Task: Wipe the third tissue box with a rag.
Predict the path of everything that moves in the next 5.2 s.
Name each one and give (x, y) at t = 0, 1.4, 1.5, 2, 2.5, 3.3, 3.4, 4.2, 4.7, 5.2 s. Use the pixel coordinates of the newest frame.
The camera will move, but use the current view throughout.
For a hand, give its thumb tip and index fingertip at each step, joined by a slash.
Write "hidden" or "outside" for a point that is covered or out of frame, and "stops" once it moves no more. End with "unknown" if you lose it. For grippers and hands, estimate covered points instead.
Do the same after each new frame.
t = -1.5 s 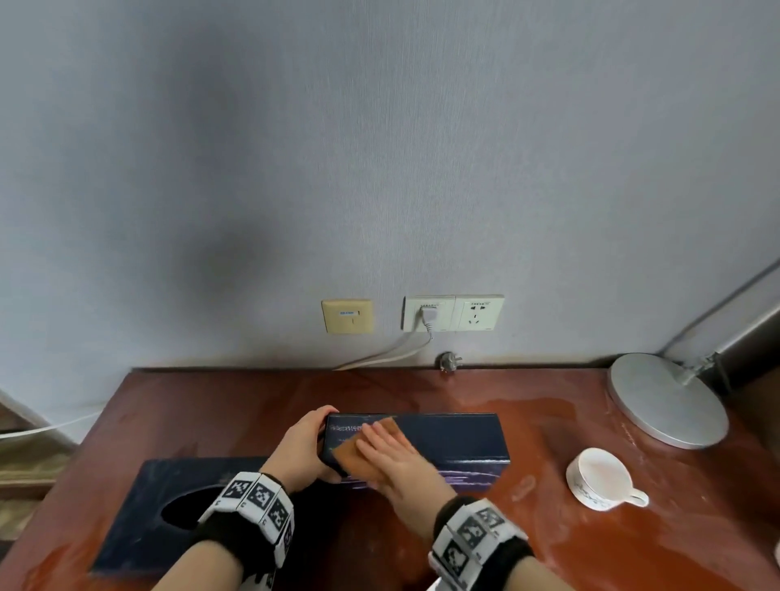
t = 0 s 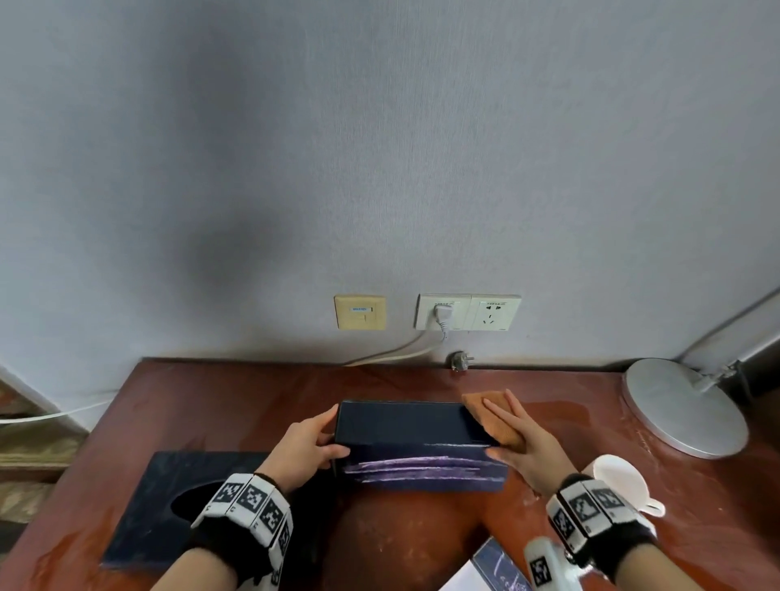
dark blue tissue box: (420, 444) (439, 439) (440, 437) (437, 439) (421, 429) (426, 438) (429, 437) (474, 418) (417, 434) (417, 438)
orange-brown rag: (490, 414) (356, 411) (363, 413) (381, 416) (423, 450) (374, 427) (402, 447) (408, 445) (444, 455) (448, 414)
left hand: (345, 452)/(342, 401) (329, 408)/(333, 376) (337, 407)/(345, 373) (407, 446)/(388, 392) (391, 466)/(430, 437) (373, 453)/(376, 456) (396, 466)/(400, 465) (403, 498)/(383, 403) (362, 452)/(382, 398) (361, 454)/(382, 399)
right hand: (486, 455)/(484, 398) (364, 427)/(364, 388) (347, 451)/(362, 396) (488, 494)/(479, 395) (478, 489)/(475, 393) (479, 486)/(476, 392) (480, 488)/(476, 393) (406, 465)/(394, 398) (459, 458)/(431, 443) (472, 450)/(440, 404)

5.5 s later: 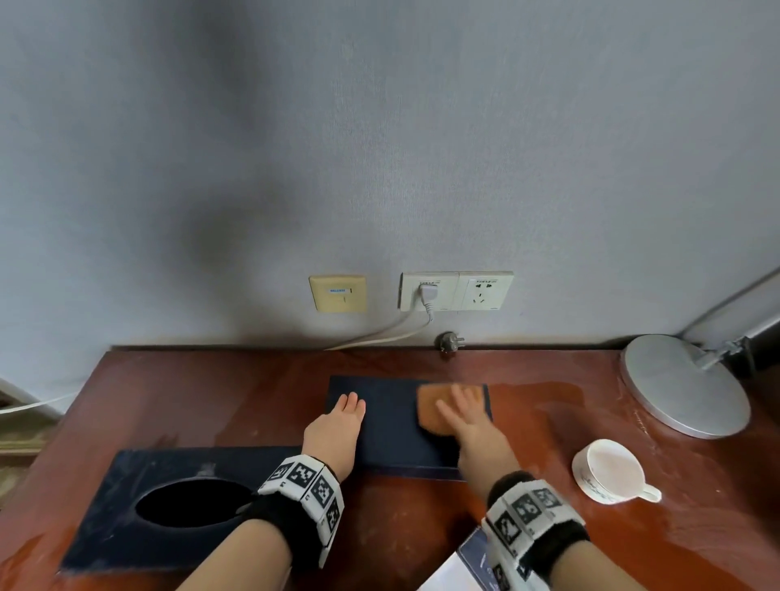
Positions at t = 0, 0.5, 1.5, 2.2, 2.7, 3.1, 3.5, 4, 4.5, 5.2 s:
dark blue tissue box: (402, 426) (427, 427) (440, 403) (400, 380) (450, 358) (417, 376) (421, 372) (434, 378) (420, 371) (424, 384)
orange-brown rag: (441, 406) (509, 417) (511, 344) (437, 325) (387, 335) (456, 312) (454, 315) (469, 315) (527, 397) (543, 402)
left hand: (342, 448)/(364, 387) (407, 468)/(416, 382) (398, 490)/(377, 401) (436, 427)/(394, 344) (388, 402)/(397, 354) (391, 391)/(389, 327) (397, 385)/(396, 323) (452, 364)/(429, 299) (368, 362)/(343, 321) (347, 393)/(341, 346)
right hand: (473, 444)/(444, 392) (517, 431)/(507, 398) (539, 353)/(502, 331) (445, 328)/(433, 301) (380, 394)/(344, 361) (487, 329)/(453, 291) (485, 347)/(446, 310) (498, 355)/(466, 305) (536, 408)/(529, 362) (503, 415)/(497, 358)

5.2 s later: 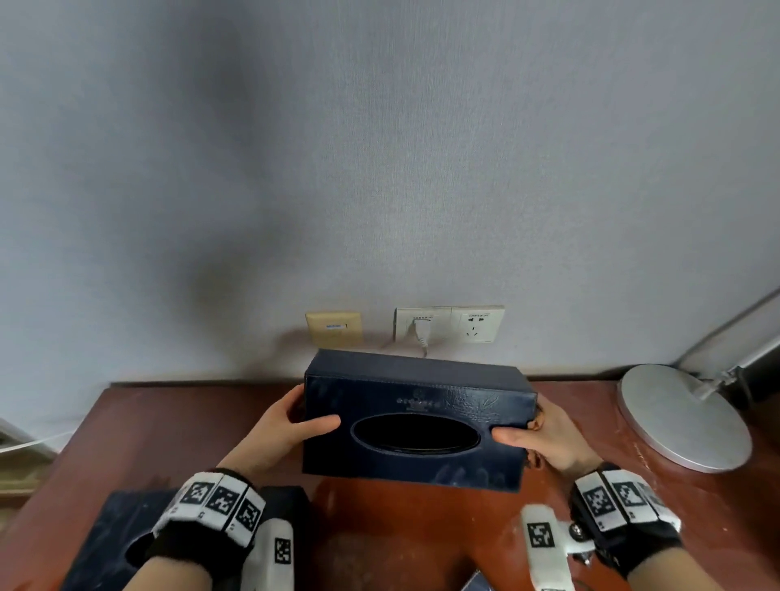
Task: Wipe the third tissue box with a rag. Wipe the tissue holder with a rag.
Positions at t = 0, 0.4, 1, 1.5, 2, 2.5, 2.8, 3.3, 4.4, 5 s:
dark blue tissue box: (417, 420) (436, 412) (431, 422) (416, 422) (423, 430) (453, 455) (436, 470) (427, 502) (400, 518) (400, 518)
orange-brown rag: (535, 439) (486, 402) (485, 342) (489, 408) (474, 398) (556, 456) (532, 493) (505, 477) outside outside
flat dark blue tissue holder: (477, 582) (477, 582) (477, 582) (477, 582) (477, 582) (477, 582) (477, 582) (477, 582) outside outside
left hand: (340, 432)/(335, 382) (436, 455)/(423, 341) (412, 446)/(405, 379) (395, 446)/(383, 380) (417, 438)/(412, 363) (399, 457)/(369, 400) (375, 465)/(363, 412) (367, 483)/(360, 435) outside outside
right hand: (494, 453)/(490, 392) (459, 444)/(444, 356) (476, 358)/(458, 300) (482, 391)/(462, 368) (445, 440)/(436, 351) (510, 451)/(515, 424) (501, 463)/(498, 461) (482, 499)/(481, 449) outside outside/(578, 570)

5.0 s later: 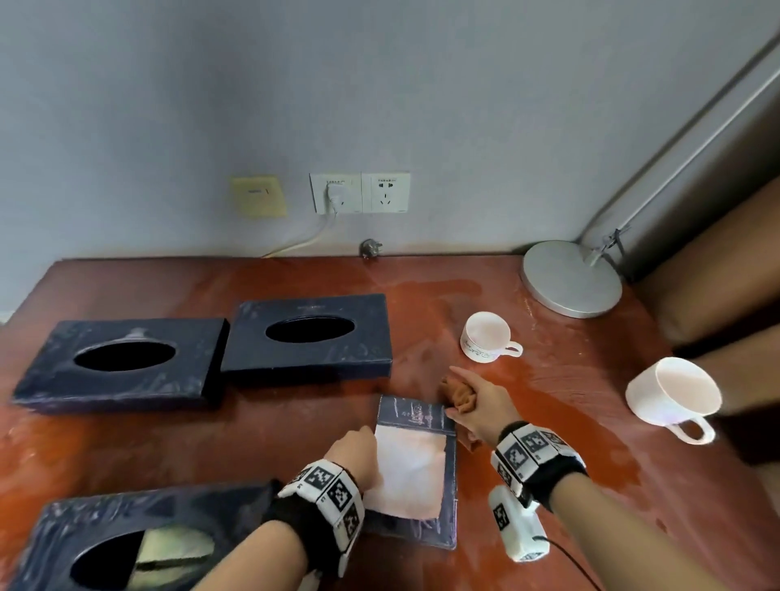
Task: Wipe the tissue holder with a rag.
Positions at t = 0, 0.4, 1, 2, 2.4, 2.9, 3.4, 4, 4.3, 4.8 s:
orange-brown rag: (459, 400) (416, 406) (409, 404) (454, 470) (445, 524) (452, 543) (411, 482) (496, 504) (475, 483) (553, 395)
flat dark blue tissue holder: (412, 470) (424, 491) (426, 477) (422, 484) (420, 477) (415, 488) (435, 476) (424, 482) (424, 478) (432, 464)
white paper sheet: (407, 472) (421, 485) (421, 485) (416, 417) (414, 417) (415, 426) (414, 430) (413, 435) (419, 442) (427, 476)
left hand: (370, 471)/(360, 439) (389, 480)/(403, 436) (388, 510)/(404, 439) (385, 402)/(375, 420) (385, 403)/(373, 421) (384, 409)/(374, 428) (382, 424)/(373, 444) (391, 444)/(375, 459) (398, 446)/(386, 457) (442, 466)/(429, 453)
right hand: (449, 411)/(445, 368) (410, 435)/(387, 404) (432, 412)/(399, 387) (479, 477)/(450, 425) (434, 570)/(415, 568) (447, 566)/(413, 553) (378, 527)/(348, 467) (495, 503)/(477, 498) (483, 505)/(443, 474) (558, 401)/(538, 392)

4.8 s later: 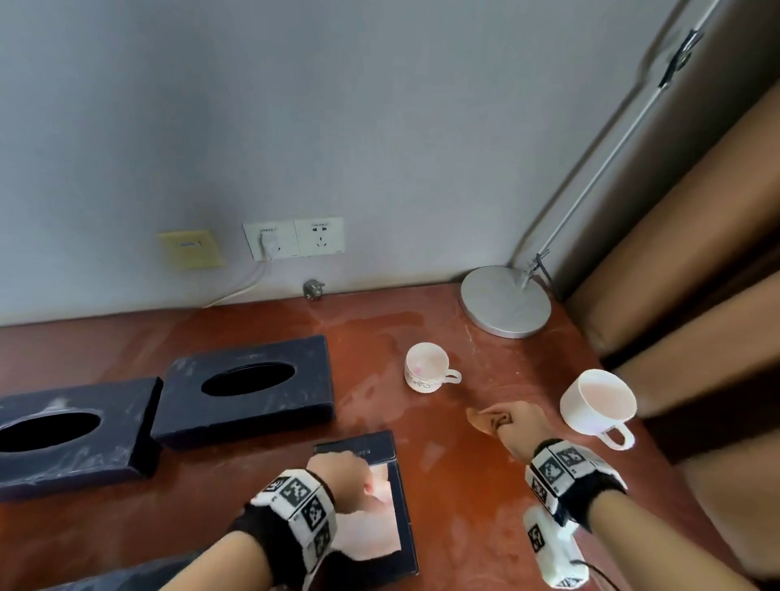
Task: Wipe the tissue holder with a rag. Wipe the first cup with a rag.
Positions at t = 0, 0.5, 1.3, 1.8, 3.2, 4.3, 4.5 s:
orange-brown rag: (487, 420) (484, 358) (475, 300) (384, 314) (376, 324) (387, 332) (435, 278)
flat dark blue tissue holder: (369, 509) (379, 437) stops
white paper sheet: (368, 522) (358, 486) stops
small white patterned cup: (427, 367) (427, 366) (401, 320) (386, 295) (377, 293) (382, 318) (366, 292)
left hand: (384, 508)/(375, 495) (439, 394)/(401, 339) (420, 344)/(398, 296) (396, 322)/(390, 286) (389, 327)/(389, 279) (399, 343)/(395, 299) (387, 323)/(372, 268)
right hand: (492, 425)/(474, 418) (488, 363)/(470, 349) (476, 311)/(464, 290) (384, 323)/(364, 305) (388, 327)/(366, 339) (396, 333)/(368, 343) (441, 281)/(416, 276)

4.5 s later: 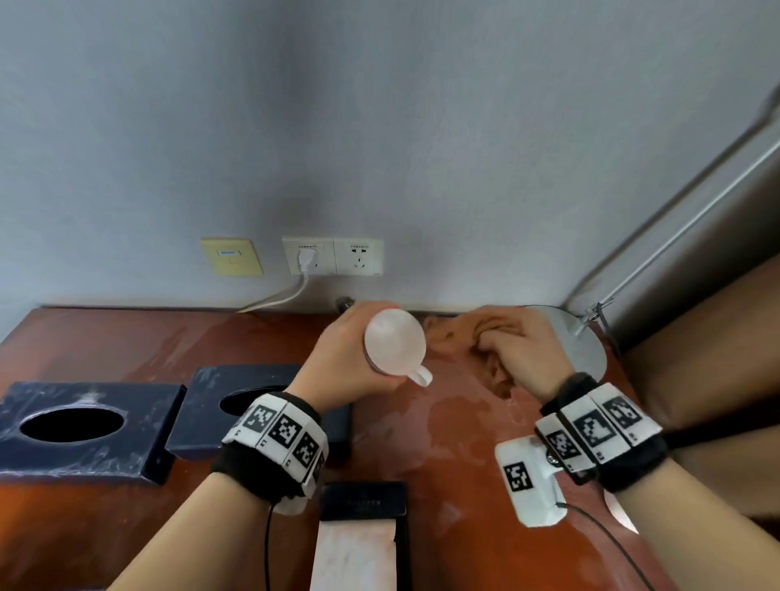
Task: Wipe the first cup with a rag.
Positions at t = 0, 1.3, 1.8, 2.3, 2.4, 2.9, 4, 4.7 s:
orange-brown rag: (475, 339) (466, 346) (461, 332) (442, 327) (444, 324) (448, 324) (429, 342) (442, 340)
small white patterned cup: (395, 342) (410, 352) (400, 327) (403, 335) (381, 320) (397, 333) (409, 323) (406, 331)
left hand: (414, 380)/(406, 314) (438, 389)/(421, 314) (403, 299)/(388, 297) (387, 288)/(388, 307) (395, 295)/(401, 312) (370, 293)/(385, 313) (430, 276)/(432, 304) (385, 286)/(398, 304)
right hand: (482, 341)/(454, 335) (464, 345)/(441, 334) (474, 313)/(457, 292) (437, 342)/(428, 297) (411, 347)/(409, 302) (451, 341)/(436, 337) (436, 320)/(434, 280) (444, 317)/(446, 280)

